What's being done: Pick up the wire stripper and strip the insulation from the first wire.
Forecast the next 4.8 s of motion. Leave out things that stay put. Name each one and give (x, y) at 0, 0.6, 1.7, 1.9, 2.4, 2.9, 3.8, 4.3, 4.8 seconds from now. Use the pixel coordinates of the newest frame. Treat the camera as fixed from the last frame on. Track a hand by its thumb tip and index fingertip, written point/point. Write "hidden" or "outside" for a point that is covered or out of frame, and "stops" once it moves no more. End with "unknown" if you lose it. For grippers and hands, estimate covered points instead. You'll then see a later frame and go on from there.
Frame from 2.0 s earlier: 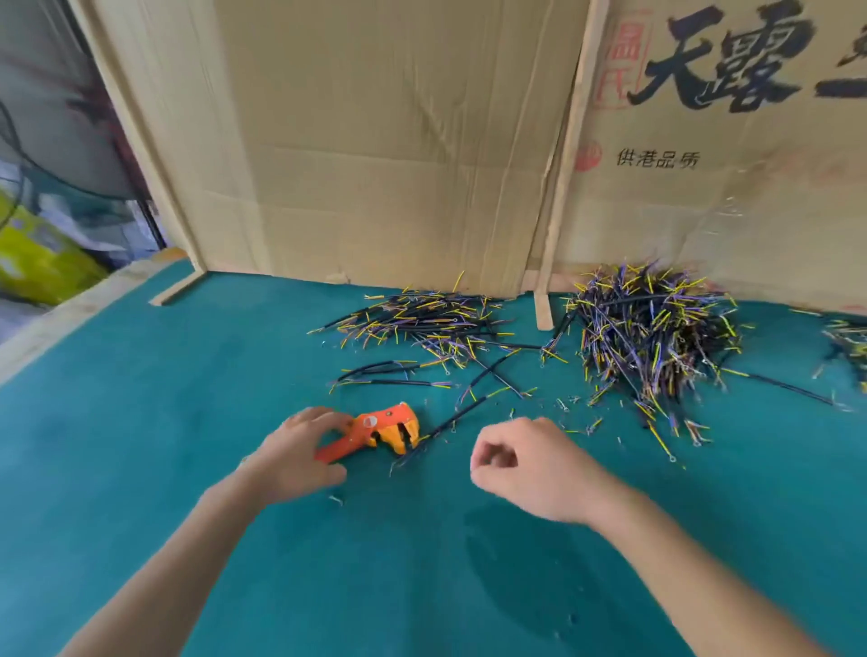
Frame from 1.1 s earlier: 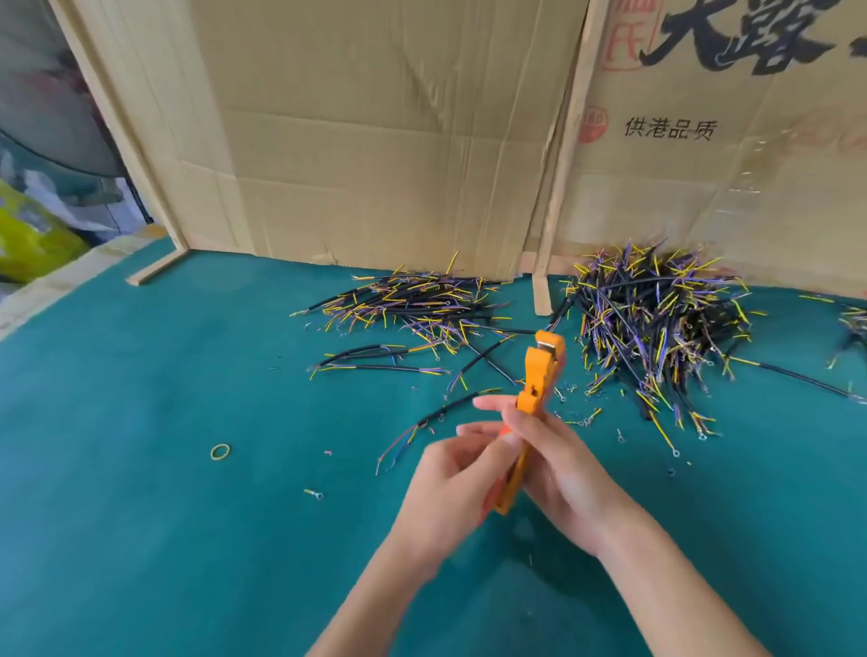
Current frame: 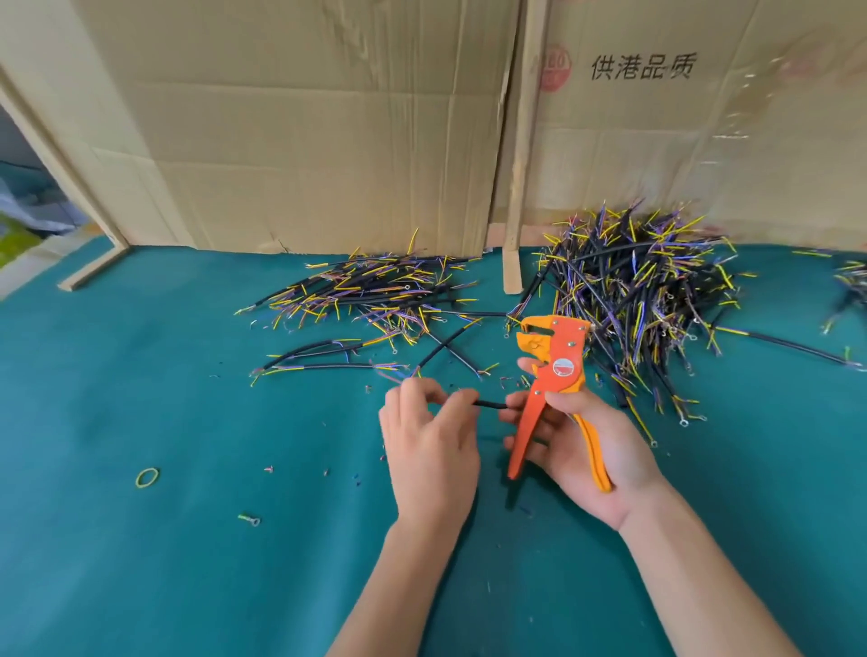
orange wire stripper: (561, 375) (505, 421) (524, 409) (529, 408) (529, 408) (541, 397) (535, 415) (537, 405) (605, 389)
short black cable with colored leads: (467, 401) (432, 428) (427, 422) (427, 424) (427, 425) (427, 422) (431, 426) (432, 424) hidden
left hand: (461, 409)/(468, 397) (408, 378)/(423, 373) (435, 392)/(445, 398) (431, 393)/(443, 400) (432, 395)/(442, 399) (436, 391)/(443, 392) (442, 398)/(455, 415) (441, 395)/(455, 411) (578, 335)/(592, 339)
right hand: (539, 401)/(514, 364) (501, 456)/(456, 423) (490, 469)/(487, 439) (495, 471)/(492, 437) (490, 466)/(498, 440) (503, 447)/(507, 435) (506, 477)/(507, 459) (504, 457)/(511, 448) (576, 432)/(528, 399)

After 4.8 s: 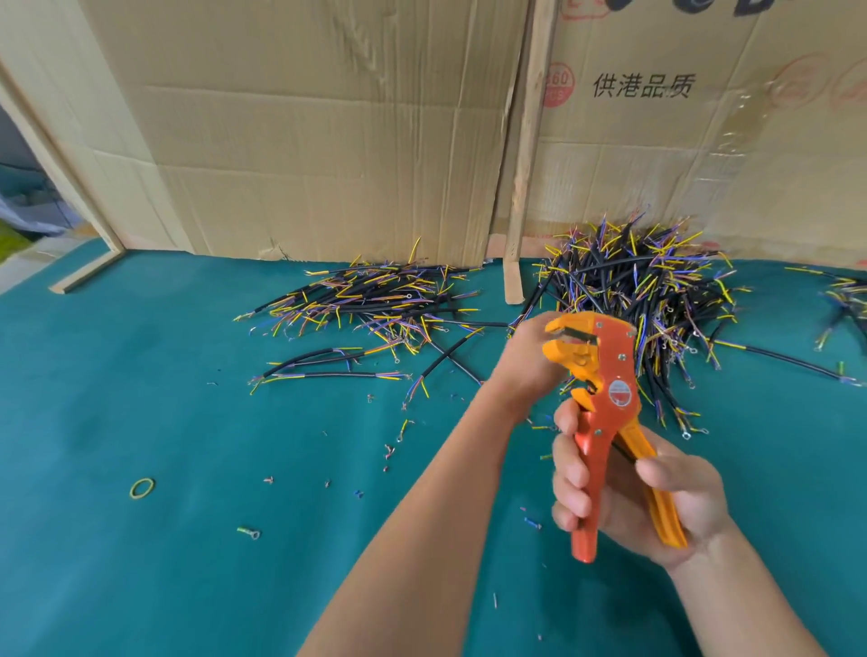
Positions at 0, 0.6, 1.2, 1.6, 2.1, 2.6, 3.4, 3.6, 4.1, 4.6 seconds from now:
orange wire stripper: (616, 401) (579, 396) (589, 395) (581, 398) (584, 397) (560, 408) (571, 408) (571, 414) (543, 426) (549, 415)
short black cable with colored leads: (444, 356) (439, 316) (442, 416) (432, 433) (429, 419) (416, 426) (407, 413) stops
left hand: (585, 347)/(598, 351) (463, 341)/(451, 350) (487, 412)/(474, 411) (498, 406)/(503, 411) (499, 421)/(499, 430) (470, 400)/(478, 406) (465, 396)/(469, 410) (459, 393)/(465, 408) (463, 397)/(467, 405) (466, 397)/(470, 402)
right hand: (590, 445)/(538, 411) (559, 441)/(509, 410) (559, 431)/(516, 402) (556, 438)/(506, 403) (563, 439)/(510, 399) (538, 454)/(497, 414) (552, 454)/(506, 420) (548, 461)/(520, 446) (515, 477)/(513, 471) (509, 452)/(532, 463)

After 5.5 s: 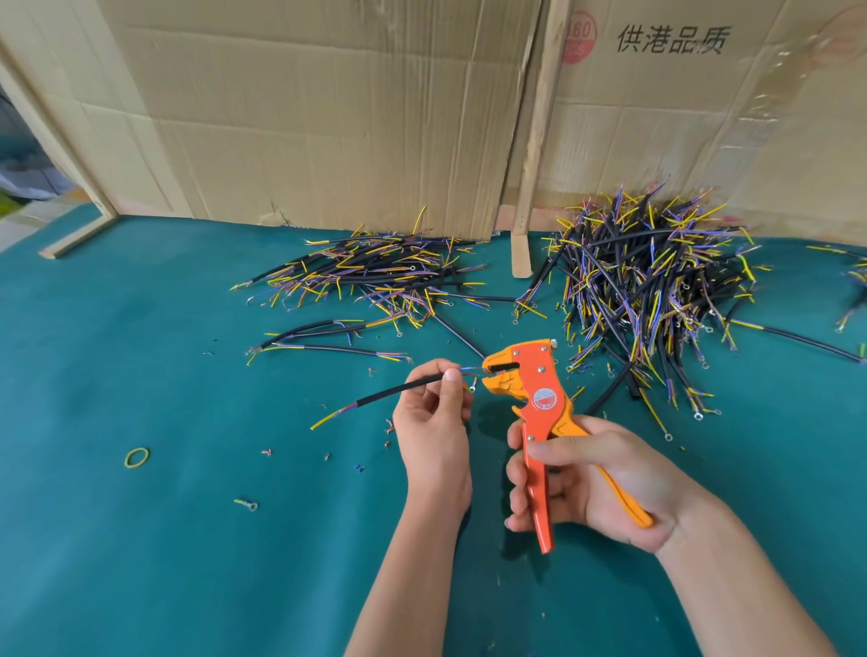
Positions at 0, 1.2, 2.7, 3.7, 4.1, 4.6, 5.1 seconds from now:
orange wire stripper: (543, 406) (596, 376) (557, 400) (562, 402) (564, 391) (676, 358) (598, 377)
short black cable with colored leads: (397, 389) (417, 382) (411, 373) (415, 369) (424, 369) hidden hidden
short black cable with colored leads: (335, 348) (335, 348) (335, 348) (335, 348) (335, 348) (335, 348) (325, 365)
left hand: (449, 373)/(458, 374) (472, 379)/(482, 386) (470, 376)/(476, 392) (476, 381)/(482, 390) (481, 382)/(489, 390) (599, 328)/(576, 353) (367, 356)/(371, 357)
right hand: (520, 465)/(505, 447) (555, 403)/(537, 389) (526, 457)/(514, 438) (532, 461)/(526, 441) (521, 418)/(563, 451) (652, 383)/(607, 363) (566, 414)/(540, 391)

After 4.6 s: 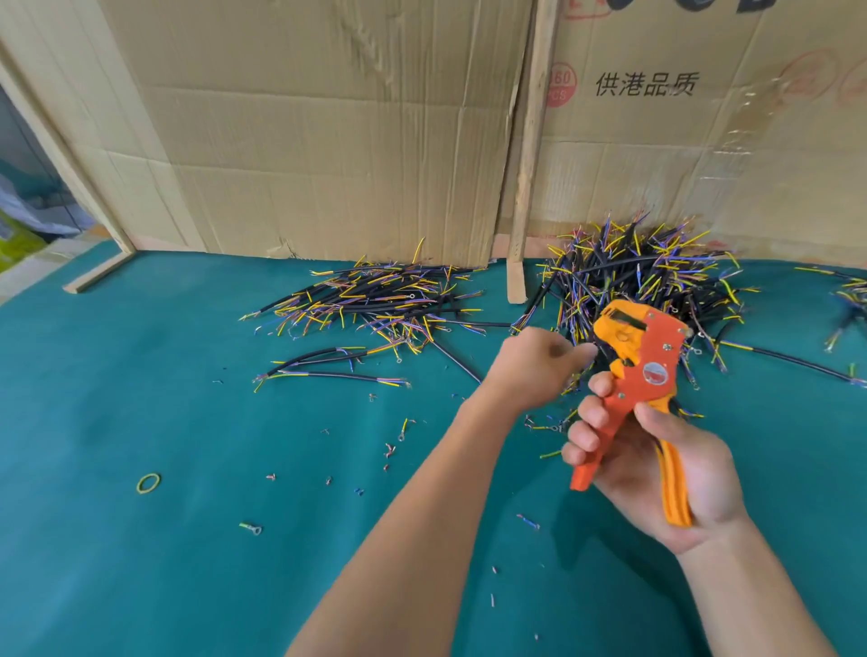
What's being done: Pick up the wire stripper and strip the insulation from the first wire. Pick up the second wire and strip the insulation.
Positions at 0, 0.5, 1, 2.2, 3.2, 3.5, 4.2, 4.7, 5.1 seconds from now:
orange wire stripper: (652, 382) (582, 400) (599, 387) (564, 393) (555, 396) (564, 393) (548, 404) (560, 395) (569, 394)
short black cable with colored leads: (335, 375) (327, 391) (459, 393) (441, 386) (450, 389) (445, 389) (452, 390) (454, 393) (449, 389)
left hand: (587, 352)/(567, 377) (368, 382)/(372, 382) (486, 388)/(489, 386) (457, 375)/(470, 374) (475, 377)/(485, 371) (464, 372)/(474, 376) (463, 377)/(476, 374) (466, 377)/(478, 376) (461, 373)/(470, 377)
right hand: (628, 405)/(590, 386) (550, 436)/(529, 415) (571, 410)/(531, 389) (539, 429)/(508, 409) (511, 426)/(532, 441) (532, 428)/(514, 416) (518, 461)/(507, 435) (517, 418)/(550, 441) (537, 423)/(526, 410)

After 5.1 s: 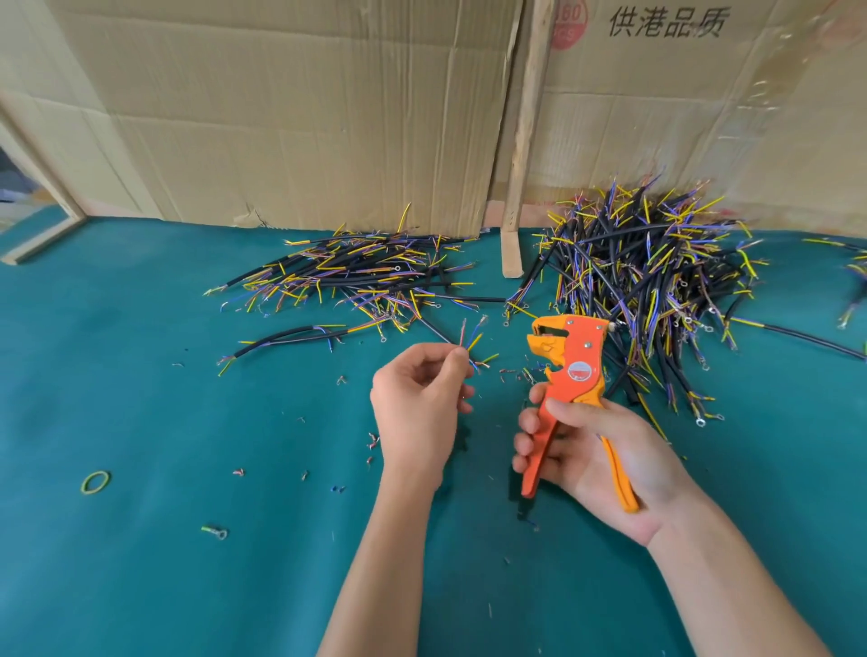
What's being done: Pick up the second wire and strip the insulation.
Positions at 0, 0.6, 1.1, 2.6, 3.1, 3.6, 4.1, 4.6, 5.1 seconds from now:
orange wire stripper: (577, 379) (581, 398) (563, 396) (598, 380) (588, 380) (595, 376) (601, 373) (585, 379) (585, 377)
short black cable with colored leads: (306, 340) (306, 340) (306, 341) (477, 392) (453, 363) (462, 370) (468, 397) (466, 395) (454, 389)
curved black cable with colored leads: (278, 335) (278, 335) (254, 351) (322, 384) stops
left hand: (452, 354)/(463, 359) (363, 325)/(379, 312) (344, 336)/(342, 327) (460, 354)/(455, 339) (437, 351)/(430, 348) (491, 376)/(501, 352) (499, 373)/(510, 369) (493, 365)/(501, 363) (477, 363)/(482, 363)
right hand: (541, 413)/(526, 397) (550, 457)/(515, 416) (537, 457)/(505, 416) (569, 421)/(515, 388) (570, 422)/(511, 395) (577, 410)/(519, 387) (573, 410)/(522, 374) (560, 411)/(510, 383) (556, 413)/(510, 373)

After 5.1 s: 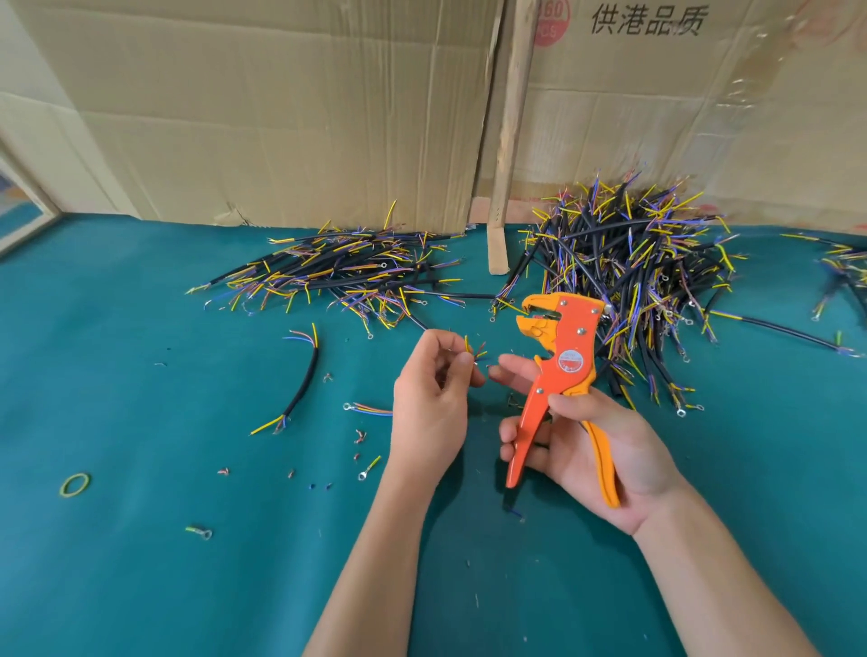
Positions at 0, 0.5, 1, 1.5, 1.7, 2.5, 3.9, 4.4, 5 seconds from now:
orange wire stripper: (568, 370) (547, 393) (548, 394) (548, 394) (552, 387) (547, 378) (567, 374) (542, 397) (550, 394)
short black cable with colored leads: (436, 383) (433, 383) (437, 386) (438, 388) (439, 388) (439, 390) (400, 404) (401, 395) (405, 394)
left hand: (463, 358)/(467, 358) (462, 358)/(467, 360) (469, 361)/(473, 365) (470, 363)/(475, 365) (470, 361)/(475, 363) (470, 375)/(479, 375) (446, 359)/(456, 360) (453, 358)/(461, 362) (459, 360)/(466, 368)
right hand: (539, 406)/(495, 368) (524, 446)/(492, 429) (518, 434)/(501, 435) (511, 422)/(516, 435) (515, 405)/(531, 429) (507, 418)/(487, 373) (536, 403)/(505, 372) (515, 444)/(488, 435) (515, 422)/(516, 436)

